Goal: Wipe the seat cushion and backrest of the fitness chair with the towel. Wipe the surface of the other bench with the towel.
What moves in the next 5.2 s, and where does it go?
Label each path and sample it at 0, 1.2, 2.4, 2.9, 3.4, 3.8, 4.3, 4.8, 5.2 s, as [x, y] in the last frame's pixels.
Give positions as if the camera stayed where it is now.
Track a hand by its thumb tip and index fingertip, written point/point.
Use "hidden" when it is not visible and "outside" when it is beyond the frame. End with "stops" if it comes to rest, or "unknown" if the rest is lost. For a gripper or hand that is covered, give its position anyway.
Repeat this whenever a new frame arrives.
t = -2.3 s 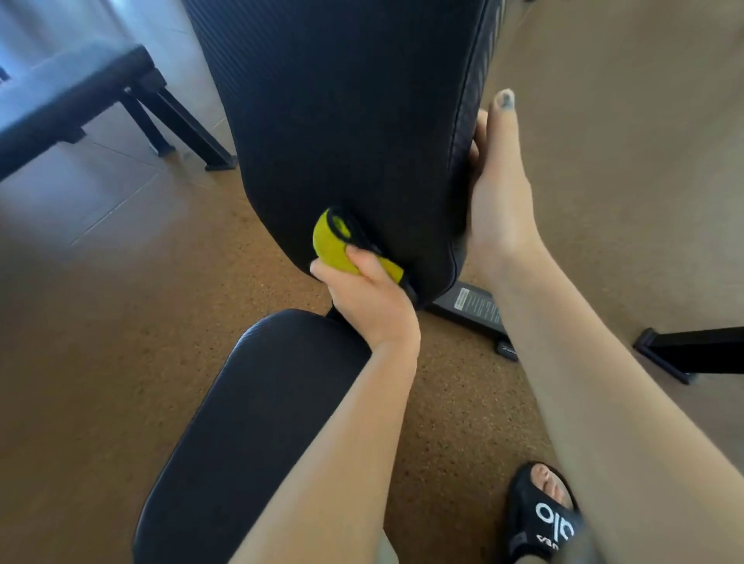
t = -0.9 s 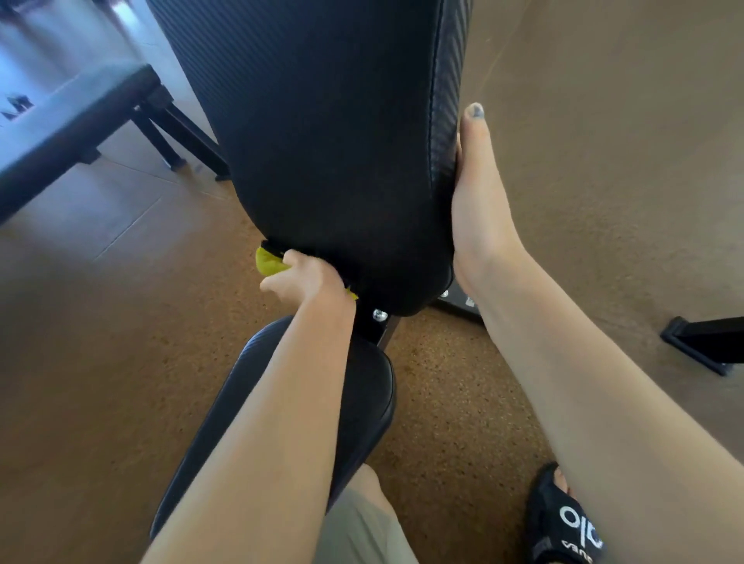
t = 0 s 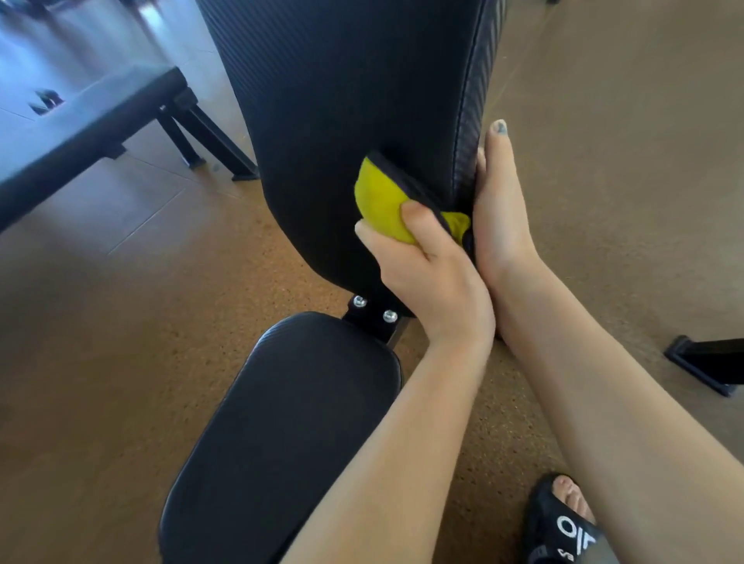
yellow and black towel: [401, 203] [300, 226] hidden outside outside outside outside outside outside
left hand: [403, 218]/[407, 223] [292, 221]/[300, 221] unknown
right hand: [485, 125]/[424, 149] [484, 129]/[447, 142] [583, 115]/[569, 143] outside outside outside outside outside outside

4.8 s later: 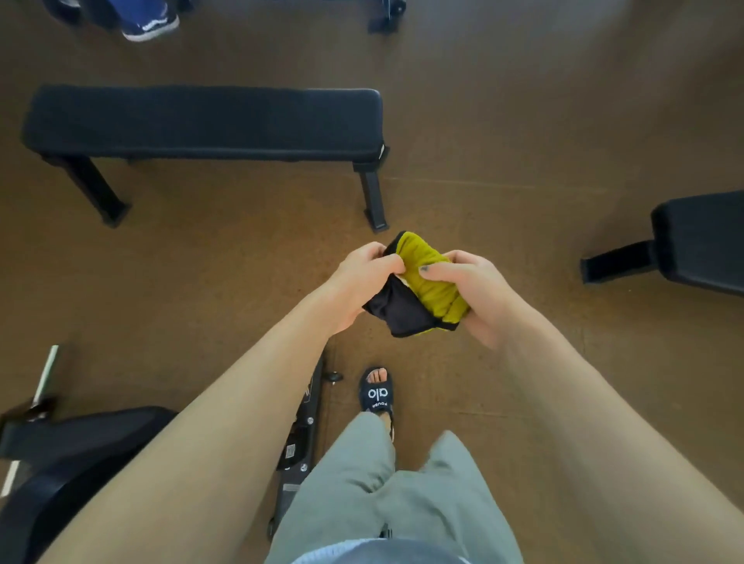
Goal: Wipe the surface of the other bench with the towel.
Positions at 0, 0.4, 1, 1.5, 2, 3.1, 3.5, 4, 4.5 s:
yellow and black towel: [418, 287] [422, 173] [387, 93] [358, 121] [363, 126] [364, 126] [359, 111] [365, 132] [365, 107]
left hand: [403, 266]/[402, 265] [399, 151]/[401, 147] [333, 105]/[336, 113] [328, 133]/[326, 130] stops
right hand: [419, 273]/[425, 272] [422, 161]/[408, 167] [392, 85]/[384, 82] [348, 123]/[344, 114] [355, 138]/[349, 128] [358, 136]/[352, 130] [355, 110]/[349, 103] [359, 138]/[356, 131] [365, 107]/[361, 101]

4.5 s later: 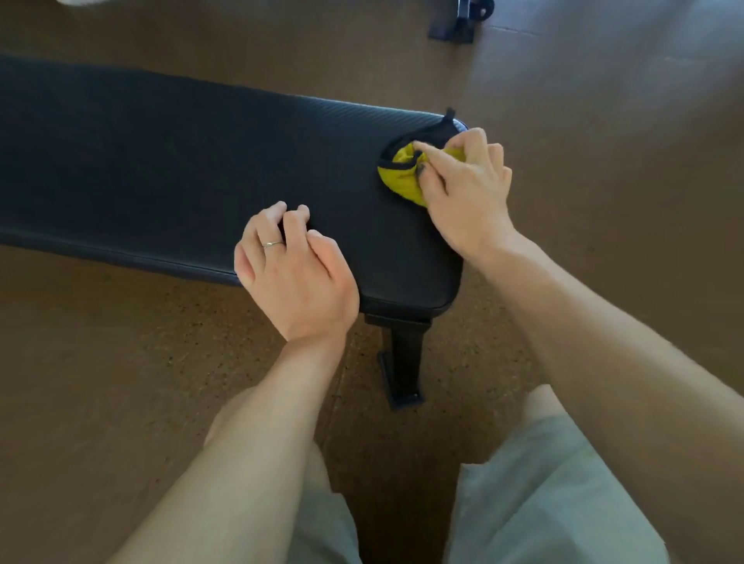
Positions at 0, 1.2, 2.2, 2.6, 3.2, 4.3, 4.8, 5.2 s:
yellow and black towel: [424, 163] [444, 124] [413, 122] [423, 123] [341, 237] [298, 242] [318, 238] [296, 206]
left hand: [301, 237]/[301, 220] [300, 181]/[296, 203] [288, 181]/[291, 209] [289, 180]/[293, 208] [219, 168]/[234, 193] [187, 186]/[195, 215] stops
right hand: [426, 164]/[416, 146] [451, 106]/[438, 102] [406, 98]/[412, 111] [399, 99]/[406, 105] [297, 248]/[302, 214] [250, 255]/[253, 218] [272, 243]/[270, 203] [253, 214]/[252, 179]

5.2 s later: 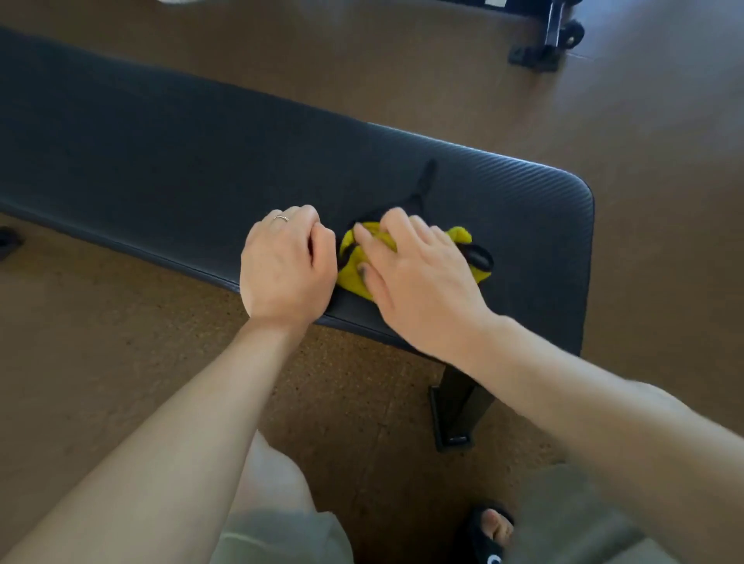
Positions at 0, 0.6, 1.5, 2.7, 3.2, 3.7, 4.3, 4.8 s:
yellow and black towel: [407, 254] [445, 240] [389, 134] [326, 239] [316, 272] [258, 258] [269, 261] [300, 128]
left hand: [307, 224]/[306, 251] [313, 228]/[309, 254] [311, 225]/[307, 252] [171, 211]/[192, 233] [107, 223]/[107, 214] [113, 231]/[111, 217] stops
right hand: [365, 259]/[365, 220] [414, 251]/[396, 218] [378, 115]/[390, 133] [299, 255]/[283, 225] [300, 305]/[264, 264] [261, 289]/[214, 255] [246, 295]/[214, 254] [271, 113]/[269, 96]

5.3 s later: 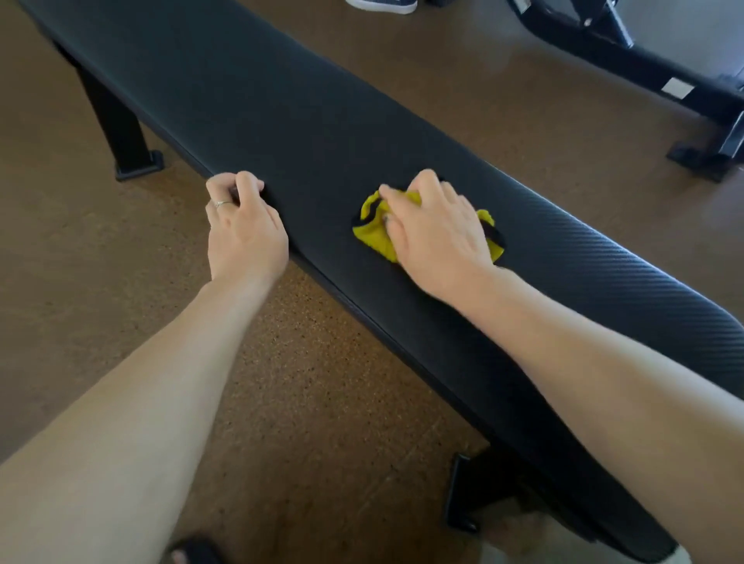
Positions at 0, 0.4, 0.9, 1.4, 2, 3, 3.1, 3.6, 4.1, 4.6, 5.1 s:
yellow and black towel: [421, 227] [402, 290] [362, 283] [330, 193] [374, 131] [416, 188] [415, 183] [323, 175] [283, 168] [237, 141] [209, 142]
left hand: [259, 201]/[256, 191] [263, 197]/[260, 182] [258, 196]/[259, 187] [263, 192]/[259, 184] [259, 175]/[259, 182] [260, 177]/[262, 180] [260, 175]/[263, 181] [213, 163]/[220, 144] [188, 141]/[201, 119] [174, 133]/[174, 107] [161, 123]/[146, 79]
right hand: [390, 210]/[389, 179] [371, 282]/[384, 244] [333, 264]/[354, 231] [298, 173]/[313, 148] [348, 111]/[349, 96] [389, 177]/[402, 152] [385, 165]/[398, 145] [299, 170]/[301, 138] [254, 171]/[252, 134] [208, 145]/[206, 108] [181, 147]/[177, 108]

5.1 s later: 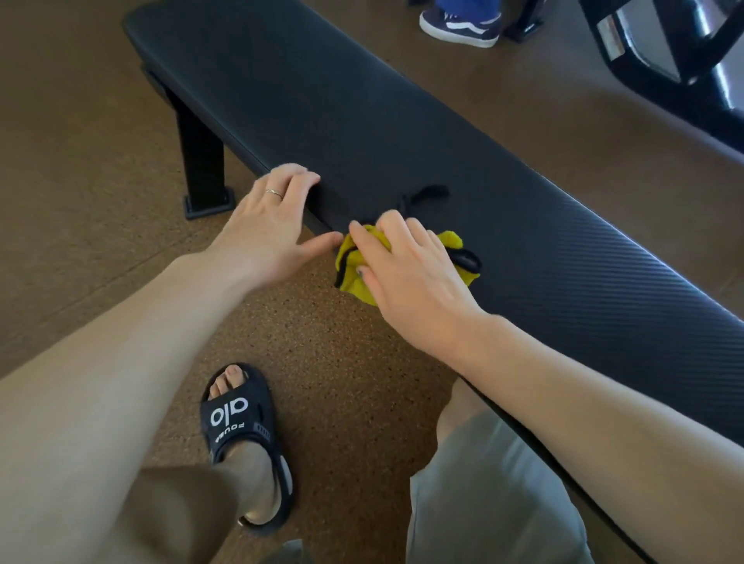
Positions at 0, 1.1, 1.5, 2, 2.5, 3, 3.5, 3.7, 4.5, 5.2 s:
yellow and black towel: [401, 263] [435, 149] [482, 243] [514, 212] [481, 148] [420, 205] [407, 265] [372, 238] [331, 216] [343, 162]
left hand: [340, 233]/[317, 174] [346, 217]/[301, 164] [355, 214]/[302, 167] [356, 215]/[302, 167] [357, 215]/[300, 165] [350, 215]/[300, 167] [318, 202]/[302, 166] [263, 170]/[275, 135] [252, 142]/[260, 109] [254, 101]/[260, 114]
right hand: [368, 267]/[364, 219] [414, 135]/[417, 107] [453, 238]/[458, 200] [497, 196]/[507, 164] [465, 127]/[476, 118] [389, 188]/[392, 150] [366, 264]/[363, 206] [339, 236]/[341, 184] [301, 211]/[313, 164] [316, 143]/[327, 107]

